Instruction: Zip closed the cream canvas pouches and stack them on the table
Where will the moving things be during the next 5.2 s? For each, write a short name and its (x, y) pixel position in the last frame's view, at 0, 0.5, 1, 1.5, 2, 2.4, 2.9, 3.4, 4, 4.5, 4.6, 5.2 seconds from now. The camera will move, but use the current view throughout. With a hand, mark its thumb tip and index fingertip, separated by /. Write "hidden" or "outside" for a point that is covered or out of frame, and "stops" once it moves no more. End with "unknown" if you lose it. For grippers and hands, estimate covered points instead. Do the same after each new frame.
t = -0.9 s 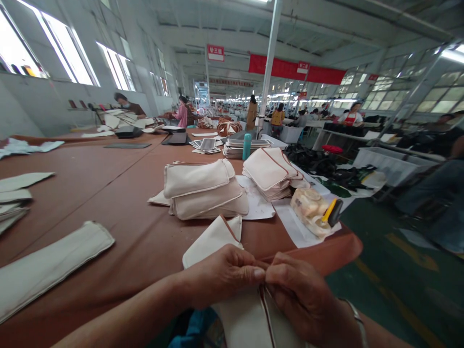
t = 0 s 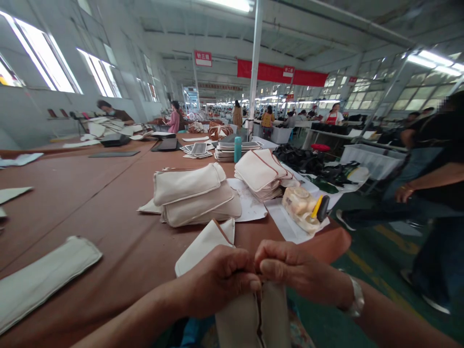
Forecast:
cream canvas pouch with brown trim: (254, 317) (251, 328) hidden outside (260, 328) (263, 303) (263, 289) (264, 294) (266, 306) (258, 309) (257, 310) (267, 314)
left hand: (262, 287)/(247, 293) (256, 284)/(241, 298) (286, 306)/(264, 302) (257, 330)/(258, 297) (268, 294)/(258, 280) (260, 278)/(260, 279) (262, 265)/(259, 276) (266, 271)/(259, 274) (255, 276)/(256, 281) (261, 255)/(257, 278) (262, 250)/(258, 283) (269, 284)/(259, 295)
right hand: (264, 266)/(264, 282) (265, 280)/(271, 287) (289, 292)/(283, 287) (298, 293)/(291, 282) (269, 272)/(276, 284) (263, 262)/(270, 273) (262, 270)/(268, 273) (265, 269)/(272, 273) (262, 272)/(267, 274) (265, 278)/(264, 281) (267, 278)/(266, 286) (280, 268)/(277, 282)

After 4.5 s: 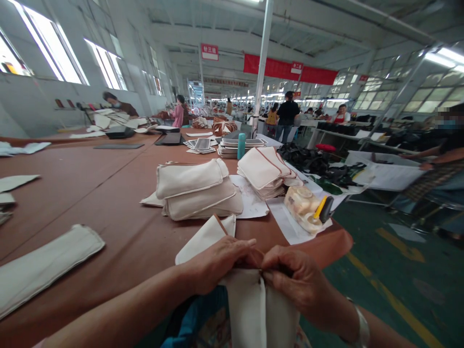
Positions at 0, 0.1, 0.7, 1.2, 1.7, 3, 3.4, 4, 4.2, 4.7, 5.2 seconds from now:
cream canvas pouch with brown trim: (261, 309) (260, 310) (268, 316) (274, 320) (269, 317) (256, 242) (256, 156) (267, 161) stops
cream canvas pouch with brown trim: (204, 239) (204, 239) (204, 239) (204, 239) (204, 239) (204, 239) (208, 252) (215, 248) (228, 263) (248, 288) (259, 304)
left hand: (263, 253)/(258, 276) (264, 248)/(259, 281) (270, 283)/(259, 293) (275, 289)/(264, 298) (255, 289)/(259, 287) (177, 209)/(180, 203) (212, 228)/(210, 216) (203, 237)/(202, 243) (211, 228)/(204, 241) (218, 235)/(236, 238) (250, 279)/(251, 268)
right hand: (265, 276)/(264, 280) (267, 277)/(266, 284) (282, 267)/(278, 281) (286, 292)/(284, 299) (277, 280)/(286, 293) (283, 203)/(275, 205) (271, 172)/(273, 168) (250, 223)/(242, 207) (251, 226)/(247, 215) (245, 262)/(239, 269) (258, 275)/(262, 277)

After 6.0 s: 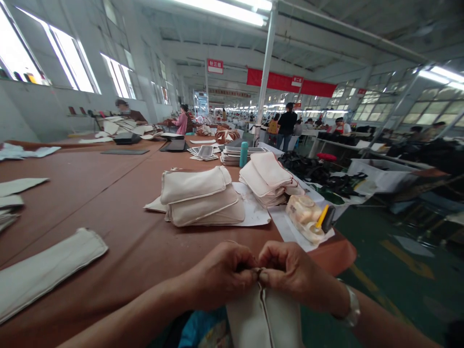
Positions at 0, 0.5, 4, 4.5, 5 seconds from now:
cream canvas pouch with brown trim: (265, 317) (259, 325) hidden hidden (286, 338)
right hand: (256, 279)/(262, 277) (270, 286)/(267, 294) unknown

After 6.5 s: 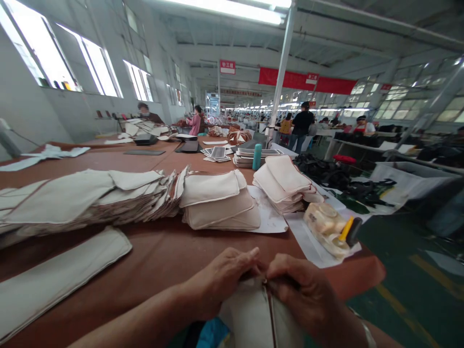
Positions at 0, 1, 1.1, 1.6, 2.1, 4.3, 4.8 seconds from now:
cream canvas pouch with brown trim: (260, 317) (263, 312) (259, 307) (255, 305) (242, 312) (288, 177) (288, 177)
stack of cream canvas pouches: (221, 211) (221, 211) (221, 211) (221, 211) (221, 211) (226, 202) (235, 208)
cream canvas pouch with brown trim: (210, 187) (210, 187) (210, 187) (210, 187) (210, 187) (214, 186) (222, 205)
left hand: (266, 255)/(263, 291) (276, 279)/(263, 287) (271, 263)/(265, 283) (274, 268)/(265, 278) (261, 268)/(260, 274) (206, 197)/(212, 186) (221, 214)/(224, 206)
right hand: (273, 282)/(272, 289) (288, 274)/(296, 289) (286, 263)/(294, 283) (287, 264)/(285, 271) (276, 266)/(269, 270) (243, 175)/(244, 180) (249, 193)/(250, 191)

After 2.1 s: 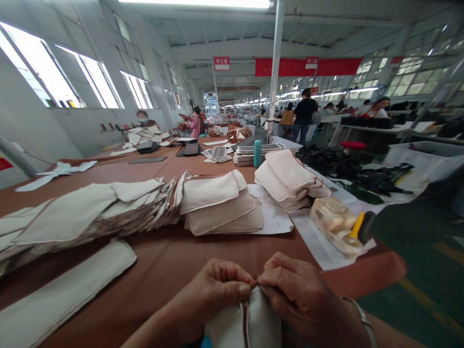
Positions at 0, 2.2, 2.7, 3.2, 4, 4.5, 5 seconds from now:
cream canvas pouch with brown trim: (245, 324) (289, 174) stops
stack of cream canvas pouches: (223, 215) (224, 206) (231, 213) (246, 256) (225, 270) stops
cream canvas pouch with brown trim: (209, 190) (213, 190) (220, 211) (237, 227) (233, 287) (179, 286) outside
left hand: (252, 290)/(254, 293) (206, 202)/(211, 190) (220, 220)/(223, 210) (233, 238)/(238, 221) (232, 251)/(231, 243) (143, 264)/(149, 265) outside
right hand: (270, 287)/(262, 292) (241, 176)/(243, 180) (247, 196)/(248, 193) (270, 214)/(268, 221) (235, 266)/(231, 257) (221, 242)/(219, 229) (204, 268)/(191, 261)

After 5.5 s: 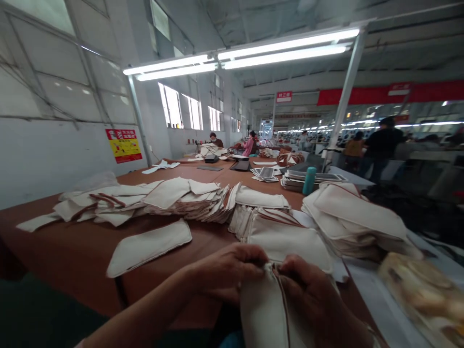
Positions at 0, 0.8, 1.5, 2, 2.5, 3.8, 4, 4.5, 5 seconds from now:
cream canvas pouch with brown trim: (270, 314) (287, 327) (294, 316) (290, 315) (296, 326) (300, 324) (299, 321) (295, 320) (287, 316)
left hand: (267, 283)/(269, 279) (279, 290)/(279, 298) (291, 294)/(283, 295) (289, 294)/(282, 295) (300, 346)/(295, 317) (297, 288)/(290, 303) (297, 286)/(293, 300) (291, 286)/(296, 299) (300, 277)/(289, 301)
right hand: (281, 281)/(286, 289) (293, 302)/(294, 309) (297, 275)/(306, 298) (294, 295)/(299, 294) (298, 302)/(299, 309) (294, 295)/(306, 298) (297, 290)/(302, 296) (301, 287)/(303, 294) (308, 300)/(300, 301)

